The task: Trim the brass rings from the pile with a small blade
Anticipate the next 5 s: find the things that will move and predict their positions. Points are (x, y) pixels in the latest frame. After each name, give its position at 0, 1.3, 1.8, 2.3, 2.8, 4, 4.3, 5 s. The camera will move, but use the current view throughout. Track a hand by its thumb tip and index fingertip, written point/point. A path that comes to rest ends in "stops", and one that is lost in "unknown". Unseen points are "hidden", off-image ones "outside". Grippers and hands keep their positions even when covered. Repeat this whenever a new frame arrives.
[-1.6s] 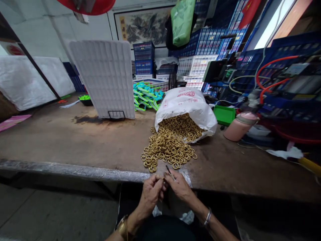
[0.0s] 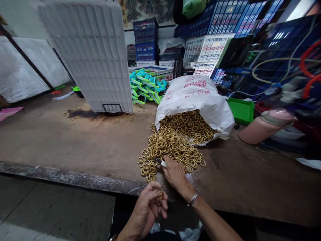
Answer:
small blade with white-wrapped handle: (162, 163) (173, 176) (171, 175) (171, 176) (171, 178) (163, 187) (166, 170) (167, 163)
bunch of brass rings: hidden hidden hidden hidden hidden hidden (151, 208) (148, 196)
brass ring: hidden (164, 181) (163, 184) (161, 183) (161, 185) (156, 187) (157, 187) hidden
left hand: (159, 190)/(161, 188) (163, 180)/(167, 180) (161, 182)/(158, 185) (159, 184)/(158, 186) (160, 185)/(160, 189) (158, 185)/(157, 191) (156, 188)/(160, 194) (152, 179)/(153, 185)
right hand: (165, 165)/(164, 163) (165, 183)/(171, 186) (163, 183)/(167, 187) (162, 178)/(164, 186) (163, 180)/(165, 185) (170, 192)/(163, 188) (171, 174)/(166, 172) (163, 163)/(164, 168)

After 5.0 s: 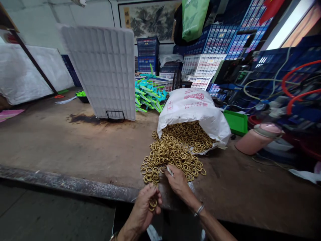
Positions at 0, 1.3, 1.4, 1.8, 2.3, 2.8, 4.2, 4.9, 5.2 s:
small blade with white-wrapped handle: (170, 171) (172, 175) (172, 174) (175, 176) (167, 182) (170, 170) (172, 177) (165, 186) (178, 176)
brass ring: hidden hidden hidden hidden hidden hidden (163, 181) (160, 185) (163, 188)
left hand: (157, 186)/(158, 192) (163, 181)/(162, 187) (164, 180)/(162, 187) (162, 180)/(161, 186) (164, 184)/(160, 191) (155, 182)/(158, 183) (162, 182)/(161, 189) (162, 182)/(160, 188) (160, 187)/(161, 193)
right hand: (166, 170)/(166, 176) (164, 178)/(165, 182) (163, 178)/(165, 183) (168, 176)/(167, 180) (176, 189)/(168, 185) (175, 174)/(169, 167) (164, 177)/(165, 182) (173, 194)/(164, 187) (182, 182)/(178, 179)

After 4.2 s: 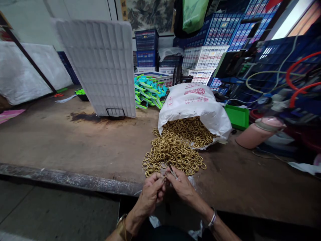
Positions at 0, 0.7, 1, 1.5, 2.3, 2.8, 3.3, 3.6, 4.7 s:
small blade with white-wrapped handle: (173, 172) (167, 180) (179, 171) (169, 167) (173, 173) (173, 174) (174, 171) (174, 172) (167, 180)
bunch of brass rings: hidden hidden (158, 200) (153, 193) hidden hidden hidden (160, 194) hidden
brass ring: (165, 176) (162, 179) (164, 183) hidden hidden hidden hidden hidden hidden
brass ring: hidden hidden hidden hidden (166, 173) (165, 175) (166, 177) (165, 177) (162, 179)
left hand: (163, 177)/(163, 183) (164, 177)/(161, 183) (161, 182)/(162, 187) (154, 178)/(157, 183) (167, 175)/(167, 175) (166, 179)/(165, 185) (165, 177)/(166, 183) (165, 178)/(165, 183) (162, 177)/(162, 183)
right hand: (166, 172)/(166, 177) (174, 188)/(166, 182) (183, 176)/(179, 174) (173, 170)/(172, 168) (169, 171)/(169, 176) (167, 173)/(165, 175) (167, 172)/(167, 178) (167, 172)/(167, 179) (173, 186)/(167, 184)

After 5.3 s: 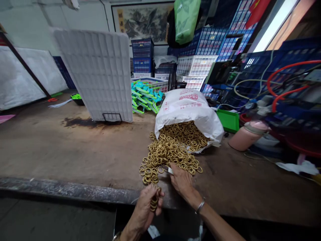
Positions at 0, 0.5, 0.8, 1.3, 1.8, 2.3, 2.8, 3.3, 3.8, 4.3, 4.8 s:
small blade with white-wrapped handle: (169, 170) (166, 167) (167, 178) (168, 175) (169, 179) (164, 187) (162, 184) (157, 173) (168, 169) (159, 186) (168, 184)
bunch of brass rings: (154, 202) (152, 200) (154, 196) hidden hidden hidden hidden (146, 203) (151, 200) (136, 193) (149, 195)
brass ring: hidden hidden (162, 180) (160, 183) (161, 184) (159, 184) (158, 186) hidden hidden hidden hidden
left hand: (156, 185)/(159, 192) (154, 184)/(155, 189) (156, 179)/(157, 183) (160, 183)/(159, 189) (159, 185)/(160, 191) (160, 183)/(158, 190) (160, 190)/(158, 198) (148, 188)/(151, 189) (154, 185)/(155, 189) (138, 178)/(140, 180) (158, 186)/(158, 188)
right hand: (174, 173)/(170, 169) (171, 170)/(169, 169) (168, 180)/(164, 178) (162, 179)/(164, 187) (162, 177)/(163, 185) (171, 194)/(163, 193) (169, 189)/(163, 187) (158, 175)/(157, 176) (168, 170)/(167, 171) (161, 190)/(159, 187) (162, 182)/(162, 184)

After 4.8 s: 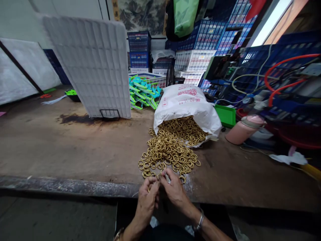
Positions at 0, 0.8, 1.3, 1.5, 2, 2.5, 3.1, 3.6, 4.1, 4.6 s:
small blade with white-wrapped handle: (168, 177) (170, 178) (173, 188) (173, 187) (174, 185) (173, 186) (167, 192) (174, 181) (183, 177) (184, 175)
bunch of brass rings: (149, 189) (151, 188) (151, 196) (151, 196) (156, 197) hidden hidden (157, 208) (160, 209) (162, 203)
brass ring: (159, 177) (160, 180) (164, 190) (164, 189) (167, 189) (166, 188) (164, 190) (170, 199) hidden hidden
left hand: (159, 180)/(158, 182) (160, 181)/(160, 184) (163, 189)/(161, 191) (161, 188)/(162, 192) (167, 191)/(166, 199) (168, 191)/(167, 199) (168, 189)/(166, 197) (168, 198)/(169, 205) (164, 193)/(165, 190) (167, 189)/(166, 189)
right hand: (162, 175)/(162, 178) (163, 178)/(162, 182) (167, 187)/(165, 188) (169, 188)/(165, 188) (168, 185)/(167, 191) (166, 185)/(167, 192) (174, 198)/(168, 196) (181, 186)/(175, 184) (184, 180)/(184, 178) (182, 176)/(181, 177)

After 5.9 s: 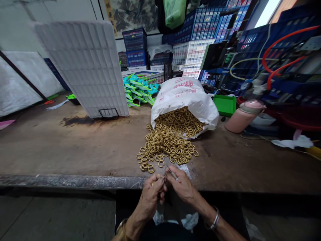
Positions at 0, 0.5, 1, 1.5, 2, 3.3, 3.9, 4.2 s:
small blade with white-wrapped handle: (173, 173) (166, 178) (182, 168) (178, 170) (171, 174) (163, 181) (163, 162) (162, 160)
bunch of brass rings: (153, 182) (153, 183) (158, 193) (155, 194) (148, 183) (149, 184) hidden hidden
brass ring: (178, 171) (178, 171) (178, 171) (171, 174) (162, 176) (158, 179) hidden hidden
left hand: (163, 177)/(164, 184) (163, 175)/(162, 182) (159, 177)/(161, 184) (159, 180)/(162, 178) (157, 175)/(159, 176) (158, 176)/(159, 184) (171, 198)/(170, 207) unknown
right hand: (166, 171)/(168, 178) (173, 185)/(166, 182) (183, 169)/(180, 169) (178, 173)/(177, 172) (164, 173)/(164, 175) (170, 186)/(162, 184) (164, 165)/(165, 163) (164, 163)/(164, 160)

